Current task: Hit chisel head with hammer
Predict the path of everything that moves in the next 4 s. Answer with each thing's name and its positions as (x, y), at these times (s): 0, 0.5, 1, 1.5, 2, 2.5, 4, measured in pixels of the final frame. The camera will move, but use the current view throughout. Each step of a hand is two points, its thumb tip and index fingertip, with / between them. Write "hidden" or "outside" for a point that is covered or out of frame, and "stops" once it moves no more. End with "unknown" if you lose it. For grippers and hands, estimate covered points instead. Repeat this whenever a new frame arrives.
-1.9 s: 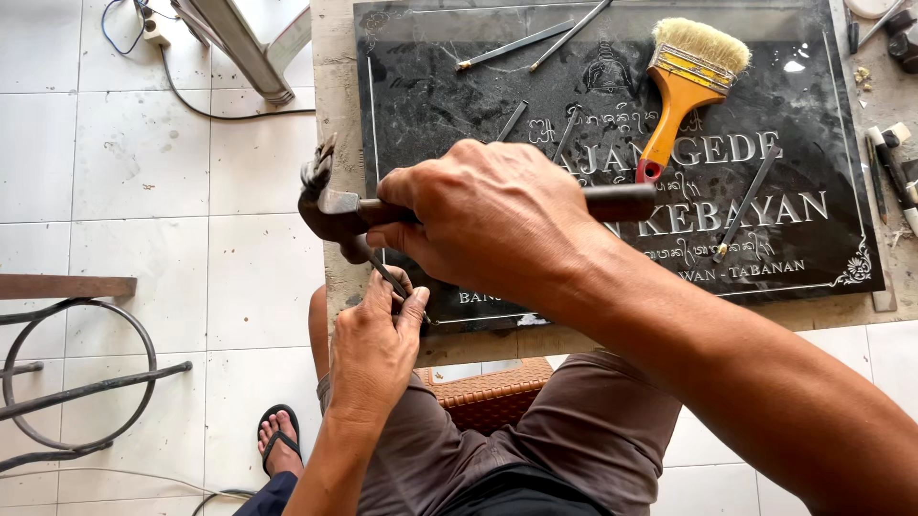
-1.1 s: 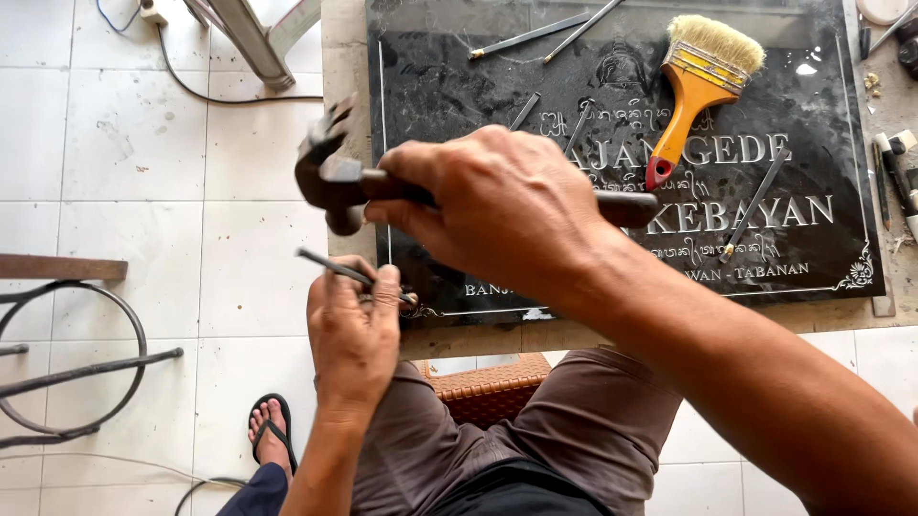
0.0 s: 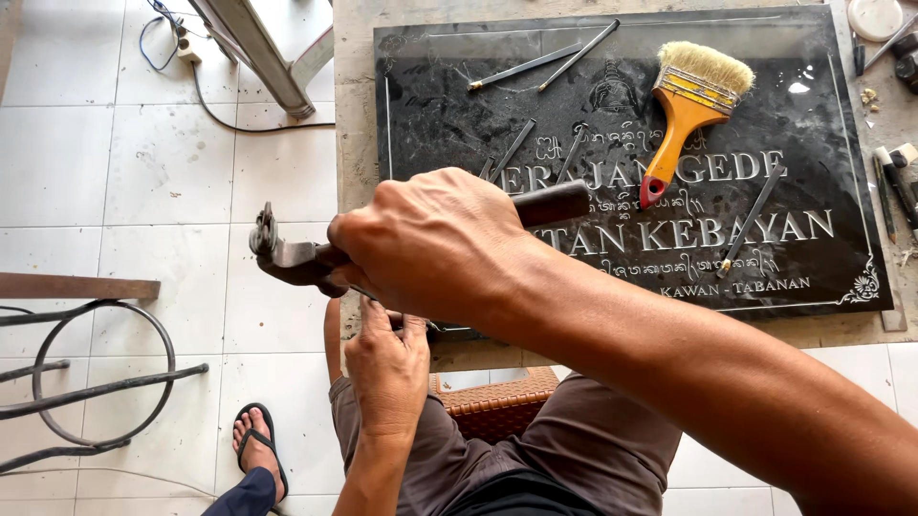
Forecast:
claw hammer with dark handle: (387, 244) (409, 235) (429, 219) (444, 217) (420, 225) (429, 253) (385, 293)
thin steel chisel: (393, 310) (395, 296) (400, 288) (407, 288) (396, 294) (389, 311) (389, 317)
left hand: (410, 307)/(391, 303) (414, 300)/(397, 298) (422, 294)/(403, 288) (427, 294)/(411, 288) (426, 297)/(409, 292) (420, 313)/(397, 311) (425, 326)/(408, 299)
right hand: (335, 266)/(387, 259) (353, 258)/(402, 249) (363, 223)/(400, 220) (382, 233)/(416, 219) (365, 254)/(406, 236) (366, 270)/(389, 236) (327, 325)/(379, 299)

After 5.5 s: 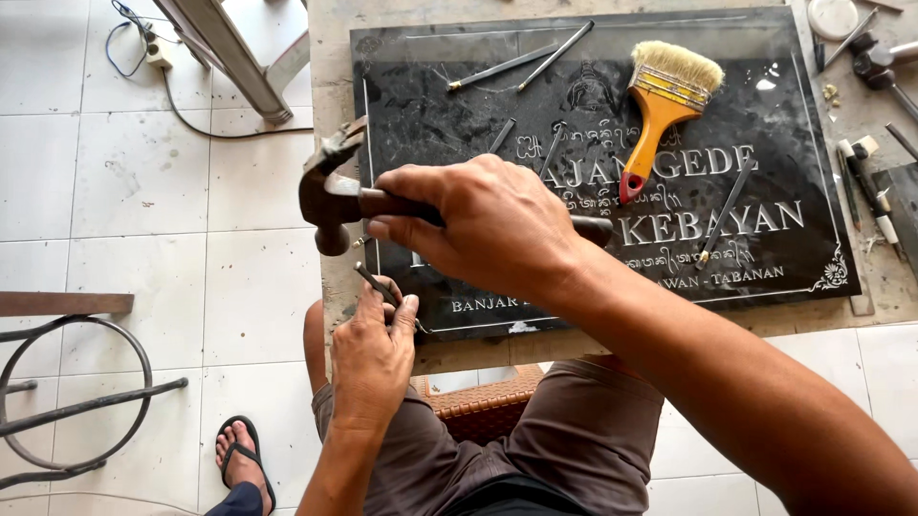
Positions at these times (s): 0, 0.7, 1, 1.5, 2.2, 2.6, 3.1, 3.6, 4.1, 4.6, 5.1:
claw hammer with dark handle: (423, 209) (405, 223) (398, 256) (384, 265) (384, 278) (373, 305) (369, 358) (414, 347) (474, 263) (436, 277) (439, 244)
thin steel chisel: (389, 297) (386, 302) (385, 313) (353, 324) (382, 312) (389, 335) (382, 352) (374, 369) (368, 323) (395, 323) (399, 296)
left hand: (411, 300)/(394, 292) (414, 305)/(400, 303) (406, 315)/(392, 311) (379, 314)/(369, 321) (414, 323)/(405, 305) (408, 331)/(402, 311) (398, 357)/(393, 348) (388, 372)/(367, 346) (398, 324)/(395, 317) (416, 314)/(402, 318) (424, 299)/(407, 300)
right hand: (374, 226)/(385, 204) (351, 246)/(384, 223) (336, 283)/(382, 269) (345, 287)/(379, 277) (327, 312)/(374, 286) (316, 329)/(366, 312) (350, 354)/(360, 360) (383, 373)/(357, 348) (457, 299)/(449, 257) (401, 300)/(423, 273) (392, 262)/(426, 249)

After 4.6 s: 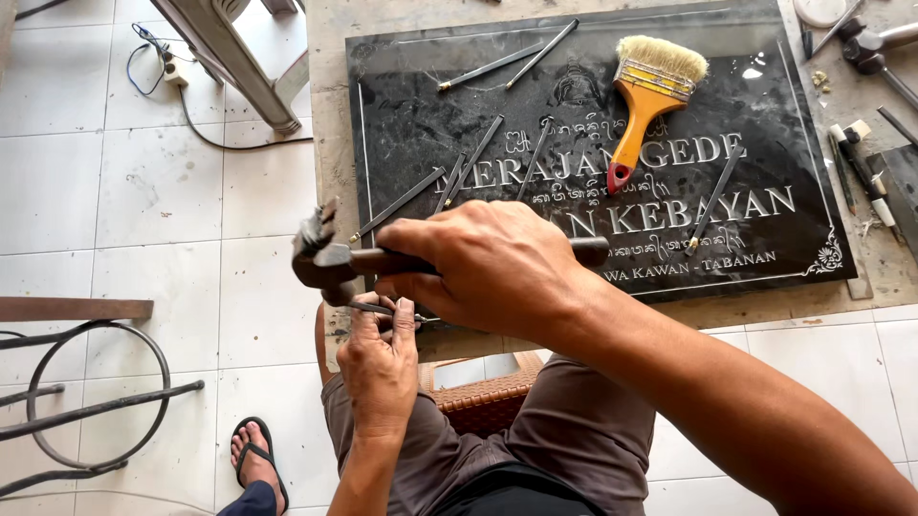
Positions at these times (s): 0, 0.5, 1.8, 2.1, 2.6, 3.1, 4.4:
claw hammer with dark handle: (416, 259) (420, 229) (509, 257) (519, 267) (540, 265) (601, 278) (527, 248)
thin steel chisel: (387, 311) (392, 286) (351, 297) (458, 392) (383, 294) (439, 284) (436, 283)
left hand: (408, 302)/(395, 307) (415, 288)/(400, 290) (380, 290)/(375, 285) (481, 387)/(495, 353) (413, 310)/(394, 289) (444, 307)/(439, 290) (442, 299)/(434, 293)
right hand: (383, 281)/(405, 257) (375, 246)/(408, 235) (484, 271)/(482, 243) (494, 289)/(492, 262) (517, 267)/(517, 257) (570, 289)/(570, 261) (498, 257)/(496, 233)

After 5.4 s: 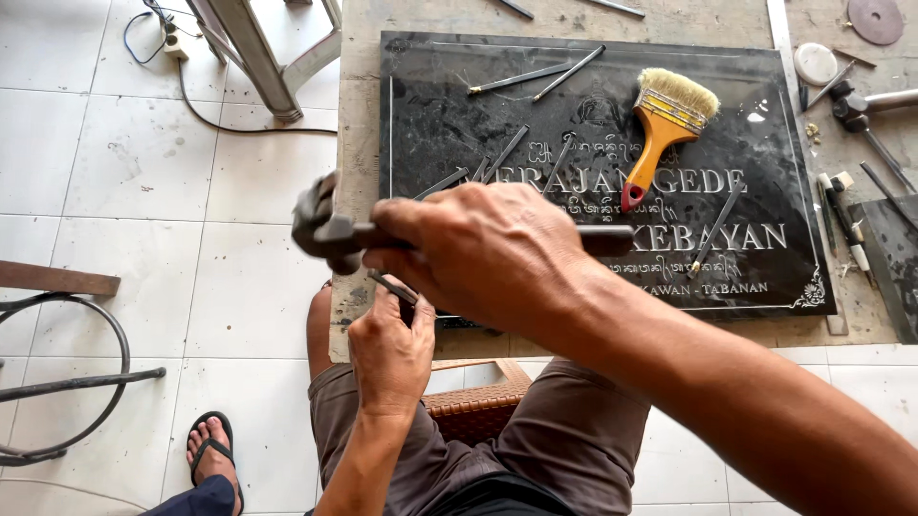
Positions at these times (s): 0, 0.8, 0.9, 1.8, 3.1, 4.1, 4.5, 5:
claw hammer with dark handle: (430, 236) (448, 299) (441, 302) (462, 240) (559, 274) (549, 255) (552, 262) (490, 255)
thin steel chisel: (402, 292) (397, 325) (397, 328) (410, 278) (343, 311) (289, 283) (317, 289) (358, 321)
left hand: (427, 294)/(412, 294) (417, 315)/(403, 300) (419, 317)/(404, 298) (439, 298)/(422, 299) (371, 308)/(367, 299) (303, 276)/(313, 263) (344, 284)/(337, 276) (392, 312)/(382, 317)
right hand: (371, 252)/(407, 238) (398, 329)/(394, 281) (391, 334)/(385, 283) (394, 258)/(408, 219) (535, 269)/(535, 257) (528, 263)/(531, 251) (531, 269)/(529, 253) (469, 273)/(470, 240)

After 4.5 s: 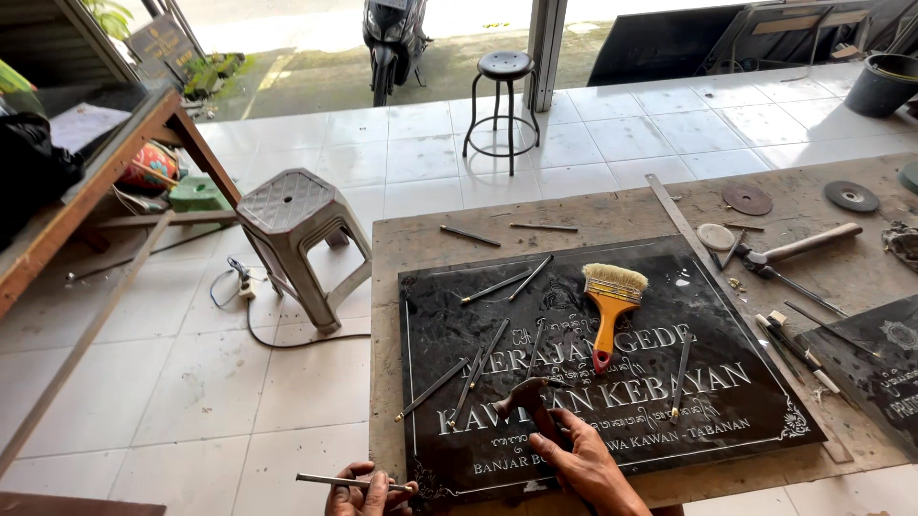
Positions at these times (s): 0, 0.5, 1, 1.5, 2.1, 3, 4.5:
claw hammer with dark handle: (548, 427) (481, 428) (440, 453) (426, 433) (417, 467) (463, 473) (488, 384)
thin steel chisel: (354, 483) (390, 508) (408, 510) hidden hidden outside (451, 438)
left hand: (377, 475)/(372, 468) (418, 494)/(410, 501) (424, 497)/(420, 486) outside outside (441, 508)/(432, 498) (463, 463)/(455, 460)
right hand: (531, 436)/(529, 422) (468, 444)/(466, 418) (397, 487)/(415, 461) (388, 462)/(411, 446) (386, 468)/(400, 473) (424, 506)/(418, 471) (449, 394)/(459, 385)

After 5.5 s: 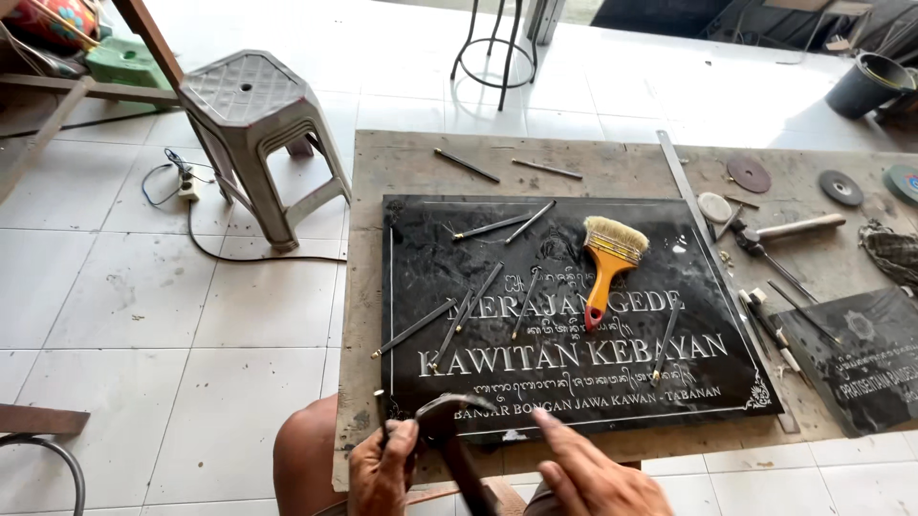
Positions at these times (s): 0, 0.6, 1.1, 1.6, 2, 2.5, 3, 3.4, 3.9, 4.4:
claw hammer with dark handle: (462, 466) (439, 453) (533, 400) (498, 403) (480, 361) (465, 339) (492, 332) (519, 332) (546, 336) (554, 385)
thin steel chisel: (383, 423) (351, 426) (310, 399) (397, 404) (406, 402) (398, 384) (426, 392) (447, 383) (453, 385) outside
left hand: (412, 425)/(416, 452) (374, 423)/(388, 419) (344, 410)/(362, 392) (429, 419)/(414, 402) (428, 406)/(409, 394) (424, 397)/(415, 403) (435, 399)/(425, 401) (448, 408)/(441, 401) (458, 411)/(451, 402) outside/(498, 503)
right hand: (528, 459)/(522, 404) (488, 402)/(497, 350) (507, 432)/(523, 425) (466, 427)/(467, 382) (427, 375)/(444, 350) (424, 352)/(424, 337) (451, 339)/(448, 323) (498, 343)/(495, 337) (520, 338)/(520, 336) (537, 363)/(527, 364)

